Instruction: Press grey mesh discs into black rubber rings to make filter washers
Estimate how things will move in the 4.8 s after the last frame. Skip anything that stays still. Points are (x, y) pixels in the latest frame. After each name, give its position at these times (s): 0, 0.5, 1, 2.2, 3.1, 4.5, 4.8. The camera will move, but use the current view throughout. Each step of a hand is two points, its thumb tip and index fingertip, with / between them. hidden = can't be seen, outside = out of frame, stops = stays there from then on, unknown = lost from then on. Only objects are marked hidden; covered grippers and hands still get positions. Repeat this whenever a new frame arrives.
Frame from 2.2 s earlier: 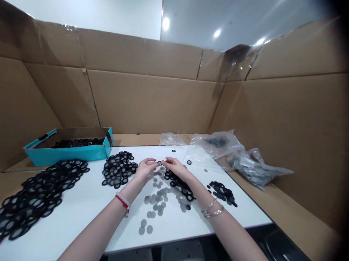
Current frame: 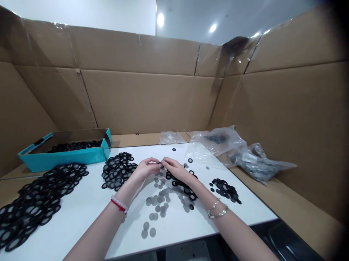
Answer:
black rubber ring with grey mesh: (161, 165) (161, 163) (161, 162) (162, 164) (142, 167) hidden hidden
black rubber ring: hidden hidden hidden hidden (169, 171) (161, 160) (157, 161)
left hand: (164, 165)/(161, 163) (163, 165)/(162, 161) (164, 164)/(159, 159) (162, 163)/(158, 160) (146, 165)/(146, 165) (163, 164)/(161, 159) (160, 163)/(158, 159)
right hand: (162, 161)/(166, 167) (162, 161)/(165, 168) (162, 160)/(166, 168) (163, 162)/(167, 167) (164, 178)/(166, 173) (162, 161)/(162, 161) (163, 165)/(165, 168)

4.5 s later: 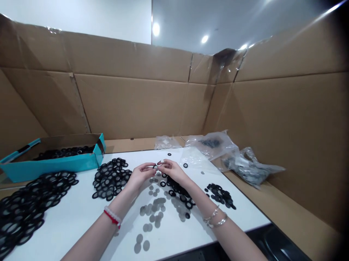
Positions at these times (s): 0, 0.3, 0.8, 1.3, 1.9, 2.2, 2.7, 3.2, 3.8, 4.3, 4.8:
black rubber ring: (156, 167) (151, 167) (152, 172) (157, 175) (157, 173) (157, 170) (159, 170) stops
grey mesh disc: hidden (159, 171) (163, 165) (157, 174) (157, 173) (158, 170) (159, 170) stops
left hand: (158, 171)/(156, 165) (155, 170)/(153, 166) (155, 172)/(153, 170) (159, 179)/(158, 175) (159, 174)/(157, 172) (158, 171)/(157, 166) (159, 170)/(157, 166) (162, 175)/(157, 172) (162, 174)/(156, 173) (162, 174)/(160, 170) (163, 175)/(160, 170)
right hand: (157, 168)/(157, 167) (158, 171)/(160, 175) (162, 165)/(166, 172) (159, 171)/(163, 178) (159, 169)/(165, 176) (160, 168)/(165, 175) (161, 167)/(164, 175) (161, 168)/(165, 175) stops

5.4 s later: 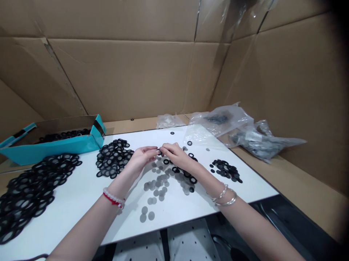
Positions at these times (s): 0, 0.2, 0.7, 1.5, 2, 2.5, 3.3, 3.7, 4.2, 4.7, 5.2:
left hand: (162, 151)/(159, 148) (161, 151)/(159, 148) (161, 150)/(157, 146) (161, 146)/(162, 150) (163, 147)/(159, 155) (161, 150)/(157, 145) (162, 149)/(155, 154) (162, 148)/(160, 148) (162, 149)/(160, 151) (159, 144)/(161, 144) (163, 151)/(156, 154)

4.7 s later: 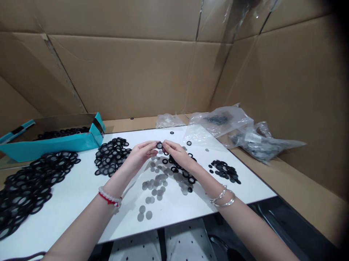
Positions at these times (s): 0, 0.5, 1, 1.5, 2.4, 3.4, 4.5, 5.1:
left hand: (158, 144)/(160, 143) (162, 151)/(155, 154) (162, 150)/(159, 151) (159, 148)/(157, 152) (162, 150)/(160, 152) (161, 149)/(159, 152) (160, 147)/(160, 151) (160, 148)/(158, 147)
right hand: (163, 143)/(165, 152) (162, 144)/(167, 150) (161, 146)/(166, 152) (160, 148)/(162, 155) (160, 148)/(165, 155) (161, 146)/(166, 153) (160, 152)/(158, 152) (162, 146)/(165, 150)

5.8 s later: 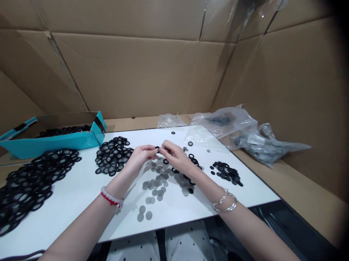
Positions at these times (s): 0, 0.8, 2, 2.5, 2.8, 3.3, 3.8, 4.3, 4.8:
right hand: (162, 148)/(168, 155) (161, 149)/(169, 155) (163, 145)/(170, 152) (163, 148)/(167, 154) (163, 146)/(168, 153) (159, 153)/(158, 152) (159, 154)/(163, 151) (163, 146)/(169, 153) (163, 147)/(168, 155)

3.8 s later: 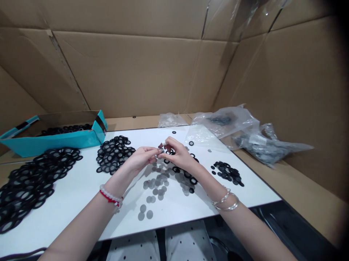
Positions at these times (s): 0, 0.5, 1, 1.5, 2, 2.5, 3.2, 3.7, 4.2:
left hand: (164, 151)/(162, 156) (164, 149)/(163, 152) (163, 147)/(162, 153) (163, 149)/(161, 154) (163, 146)/(163, 149) (164, 149)/(160, 156) (162, 145)/(161, 144) (157, 142)/(159, 136) (163, 147)/(160, 140)
right hand: (159, 154)/(164, 151) (164, 145)/(170, 152) (164, 146)/(168, 154) (163, 147)/(169, 154) (165, 144)/(169, 152) (164, 147)/(170, 153) (165, 142)/(170, 149) (166, 142)/(169, 147) (164, 145)/(171, 152)

